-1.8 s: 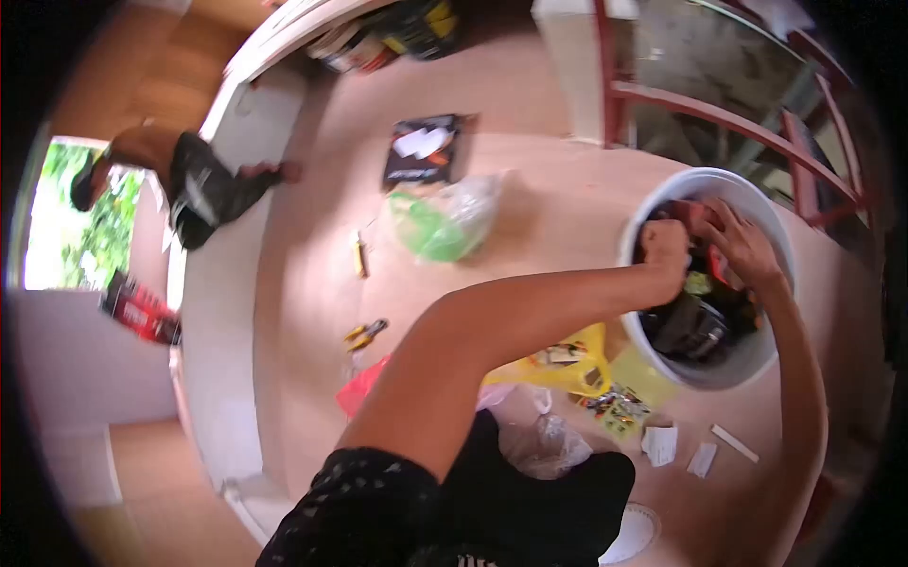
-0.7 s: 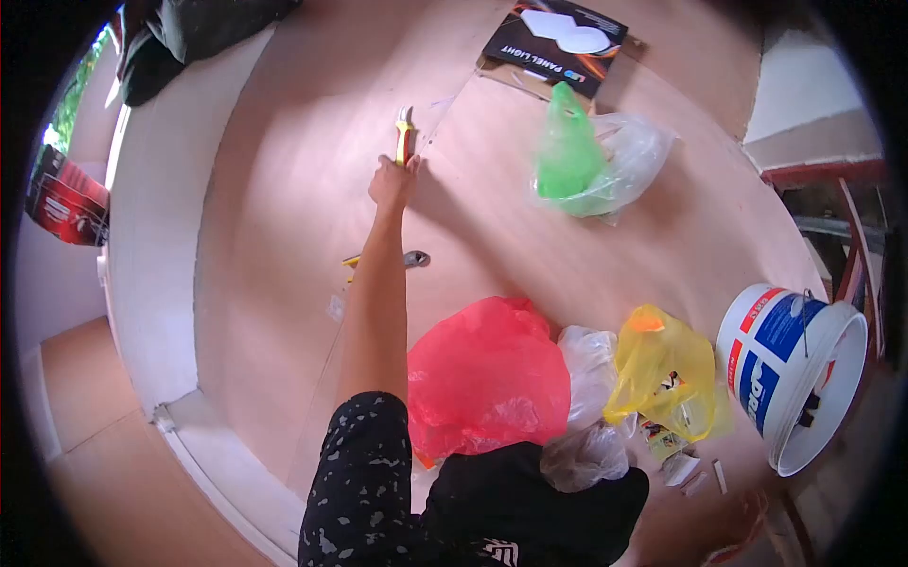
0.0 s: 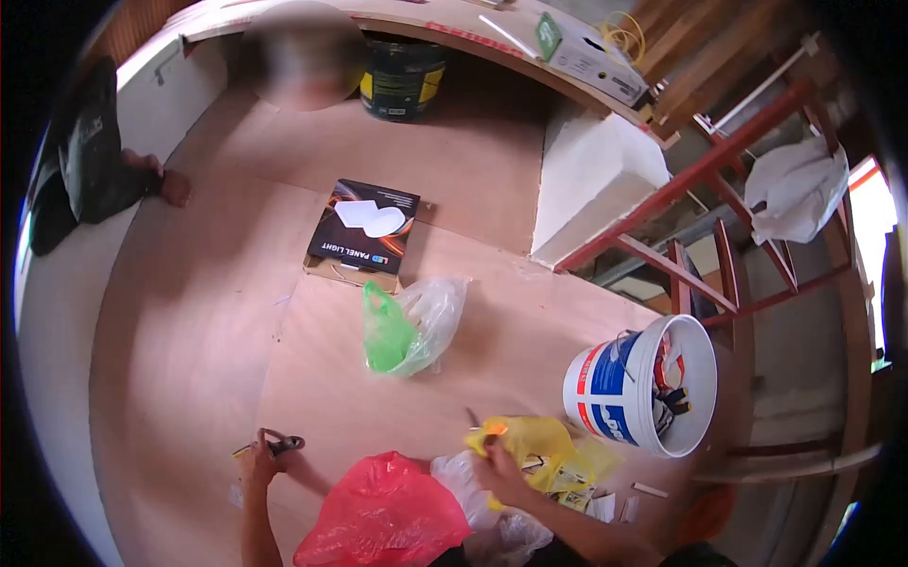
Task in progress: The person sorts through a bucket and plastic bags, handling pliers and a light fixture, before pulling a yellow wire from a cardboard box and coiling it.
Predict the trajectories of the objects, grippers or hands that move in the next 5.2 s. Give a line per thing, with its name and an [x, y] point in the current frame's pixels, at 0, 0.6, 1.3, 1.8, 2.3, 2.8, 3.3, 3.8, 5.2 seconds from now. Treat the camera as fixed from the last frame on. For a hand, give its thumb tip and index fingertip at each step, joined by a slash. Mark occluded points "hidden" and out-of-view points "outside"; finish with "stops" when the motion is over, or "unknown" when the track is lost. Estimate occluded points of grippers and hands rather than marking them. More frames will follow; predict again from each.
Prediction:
knife with yellow and red handle: [480, 439] [702, 460] [676, 447] [659, 437] [627, 429] [627, 429] [627, 429] [627, 429] hidden
yellow-handled cutting pliers: [272, 447] [276, 456] [459, 505] [643, 494] [634, 484] [680, 463] [720, 428] [691, 435] hidden
left hand: [287, 466]/[262, 432] [276, 445]/[268, 443] [457, 506]/[425, 489] [640, 495]/[625, 494] [626, 480]/[614, 482] [658, 481]/[648, 476] [653, 424]/[656, 396] [652, 414]/[653, 390] [566, 563]/[573, 550]
right hand: [470, 461]/[473, 449] [704, 477]/[710, 464] [667, 448]/[661, 442] [684, 437]/[684, 437] [691, 465]/[688, 435] [689, 497]/[688, 461] [730, 440]/[731, 427] [700, 441]/[703, 433] outside/[578, 562]

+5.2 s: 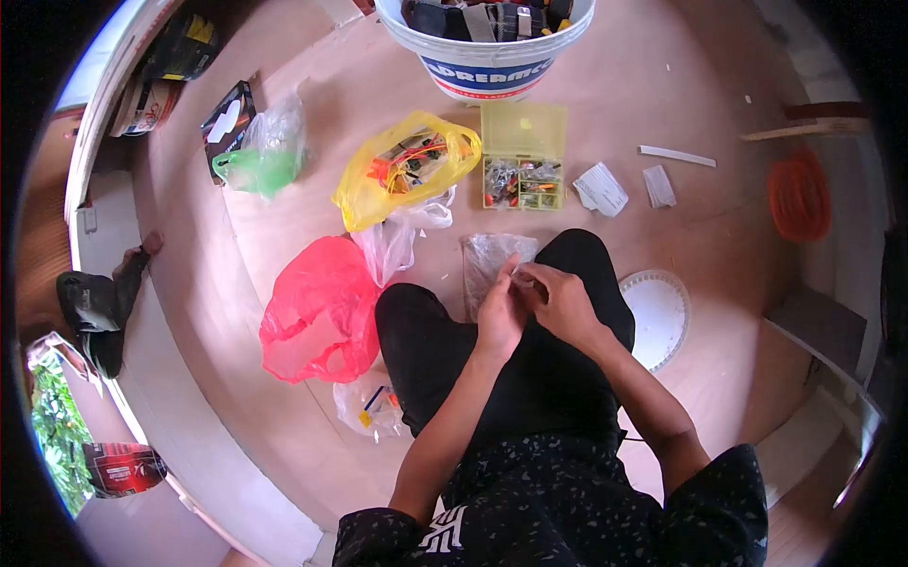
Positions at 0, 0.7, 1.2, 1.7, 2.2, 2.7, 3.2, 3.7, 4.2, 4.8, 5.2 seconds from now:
yellow plastic bag of parts: [406, 167] [406, 167] [408, 159] [407, 259] [499, 469] [471, 449] [470, 433] [477, 424] [485, 422] [389, 174] [389, 180]
left hand: [502, 274]/[518, 253] [365, 211]/[334, 217] [344, 189]/[349, 194] [304, 356]/[308, 327] [427, 506]/[426, 473] [451, 512]/[458, 521] [449, 499]/[437, 497] [456, 502]/[468, 494] [436, 462]/[435, 451] [351, 218]/[329, 208] [340, 336]/[339, 326]
right hand: [527, 292]/[522, 269] [453, 188]/[457, 174] [471, 143]/[484, 133] [507, 308]/[486, 286] [483, 498]/[456, 463] [460, 506]/[461, 491] [478, 502]/[471, 507] [481, 510]/[457, 519] [467, 469]/[440, 459] [389, 176]/[379, 165] [322, 321]/[314, 320]

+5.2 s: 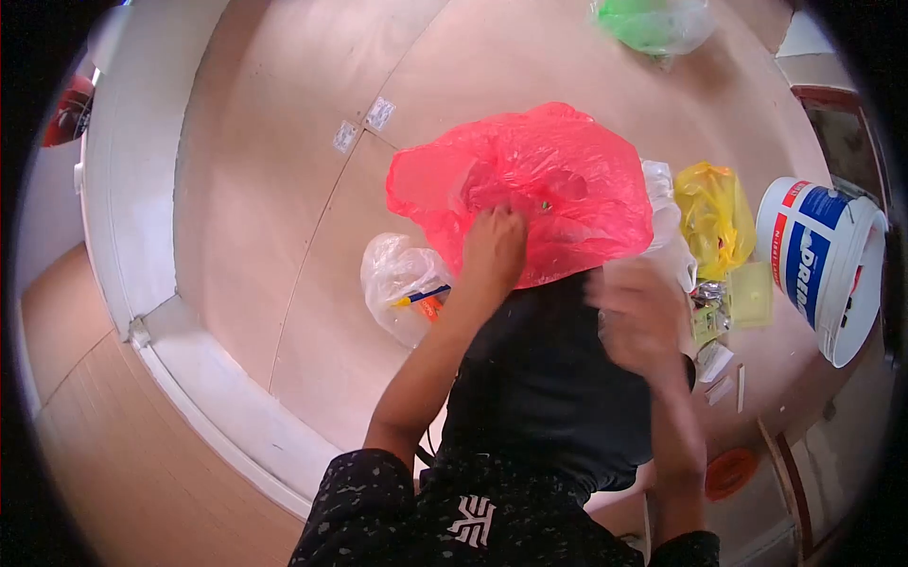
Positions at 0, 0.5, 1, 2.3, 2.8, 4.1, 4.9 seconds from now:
yellow plastic bag of parts: [712, 217] [712, 217] [712, 217] [746, 247] [728, 217] [722, 228] [722, 228]
red plastic bag: [522, 191] [524, 200] [535, 184] [487, 177] stops
white plastic bag: [663, 213] [663, 213] [663, 213] [663, 213] [663, 213] [637, 234] [657, 267]
small green part: [545, 207] hidden hidden [801, 344] hidden hidden hidden
left hand: [514, 236]/[521, 222] [506, 254]/[508, 246] [517, 162]/[511, 146] [748, 229]/[749, 217] [741, 219]/[740, 199] [620, 200]/[623, 201] [635, 236]/[643, 230]
right hand: [623, 285]/[618, 271] [572, 183]/[572, 178] [559, 178]/[561, 165] [796, 321]/[793, 317] [735, 245]/[736, 241] [662, 256]/[676, 255] [672, 277]/[678, 281]

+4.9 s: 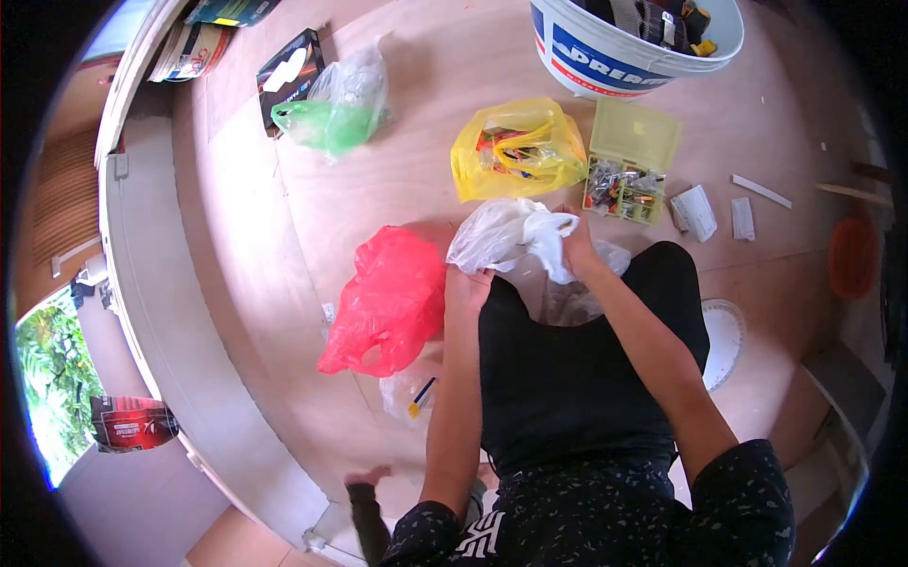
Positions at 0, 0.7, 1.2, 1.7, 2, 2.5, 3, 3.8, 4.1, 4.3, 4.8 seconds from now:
white plastic bag: [508, 238] [504, 253] [510, 235] [548, 225] [518, 231] stops
clear plastic bag: [582, 288] [582, 288] [582, 288] [582, 288] [582, 288] [587, 287] [611, 270] [636, 246] [628, 255] [636, 244] [614, 235]
left hand: [463, 246]/[472, 232] [482, 265]/[469, 251] [498, 260]/[485, 248] [521, 288]/[496, 258] [534, 290]/[522, 281] [578, 369]/[575, 369] [591, 344]/[559, 308] [586, 232]/[578, 227] [591, 240]/[585, 238] [593, 236]/[593, 236] [574, 236]/[578, 228]
right hand: [537, 224]/[546, 219] [537, 244]/[542, 234] [519, 279]/[538, 210] [527, 253]/[539, 220] [543, 254]/[534, 222] [621, 267]/[610, 258] [641, 250]/[645, 243] [683, 218]/[672, 202] [658, 275]/[647, 271] [617, 251]/[612, 245] [602, 236]/[602, 220]

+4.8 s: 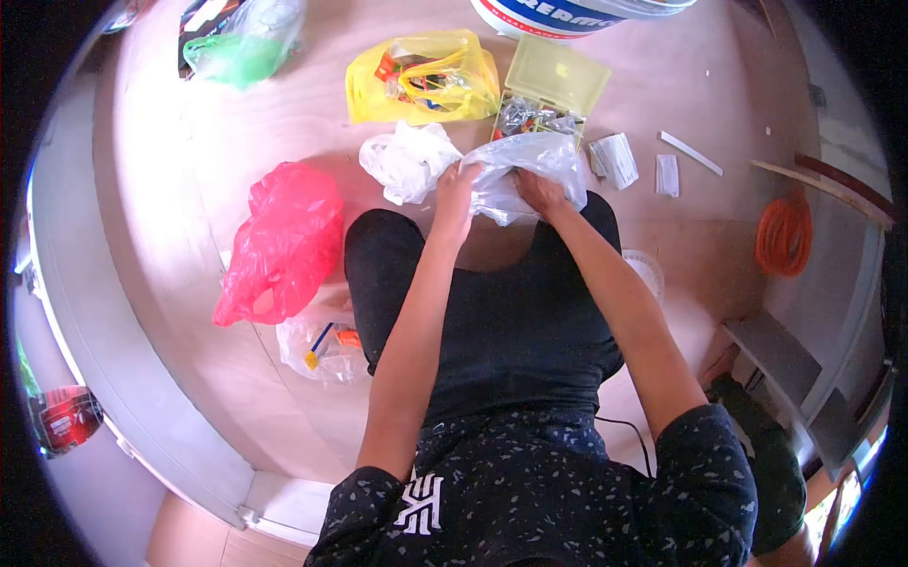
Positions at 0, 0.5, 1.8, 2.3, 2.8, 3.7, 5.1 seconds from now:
clear plastic bag: [524, 173] [526, 173] [514, 183] [508, 185] [512, 184] [525, 187] [501, 192]
left hand: [477, 165]/[482, 158] [475, 170]/[471, 164] [471, 192]/[466, 185] [470, 192]/[467, 185] [471, 202]/[464, 192] [516, 223]/[508, 204] [493, 184]/[487, 179]
right hand: [511, 173]/[512, 157] [510, 171]/[516, 162] [513, 202]/[506, 201] [503, 208]/[496, 206] [504, 183]/[506, 181] [519, 169]/[503, 164] [491, 175]/[480, 176]

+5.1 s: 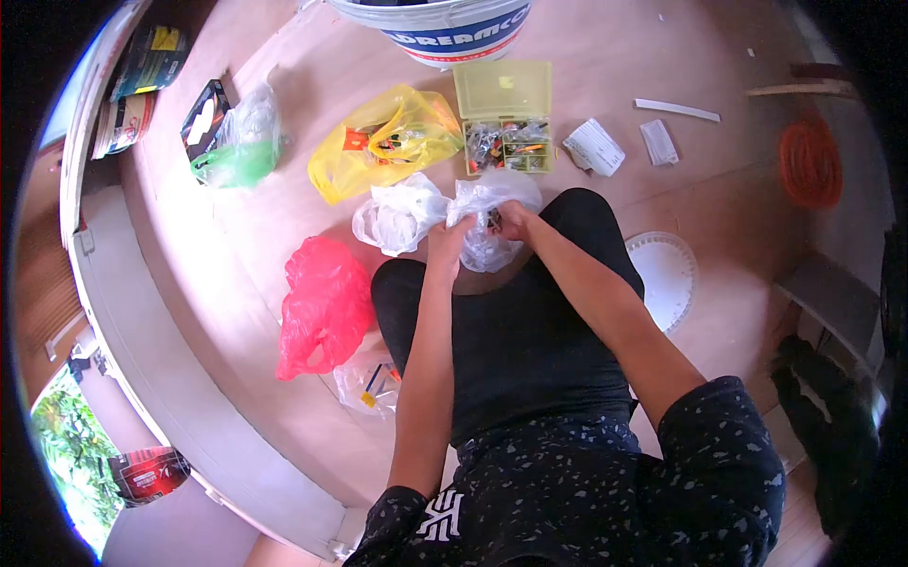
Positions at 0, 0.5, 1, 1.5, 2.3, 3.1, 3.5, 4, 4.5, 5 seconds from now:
yellow plastic bag of parts: [384, 140] [384, 140] [384, 140] [384, 140] [384, 140] [384, 140] [384, 140] [384, 140] [377, 137] [380, 188]
white plastic bag: [400, 214] [400, 214] [400, 214] [396, 216] [395, 217] [400, 226] [402, 216] [459, 185] [355, 161] [345, 216]
clear plastic bag: [494, 215] [490, 212] [476, 236] stops
left hand: [470, 216]/[468, 211] [462, 216]/[449, 207] [426, 248]/[399, 254] [361, 246]/[361, 239] [366, 242]/[369, 233] [389, 233]/[386, 230] [401, 242]/[391, 224] [332, 188]/[309, 188] [300, 192]/[302, 175] [307, 244]/[299, 233]
right hand: [482, 203]/[472, 206] [477, 206]/[474, 216] [481, 226]/[497, 236] [433, 179]/[447, 181] [407, 197]/[408, 205] [416, 236]/[409, 191] [405, 232]/[399, 214] [431, 208]/[433, 188] [353, 182]/[342, 164] [421, 157]/[421, 143]

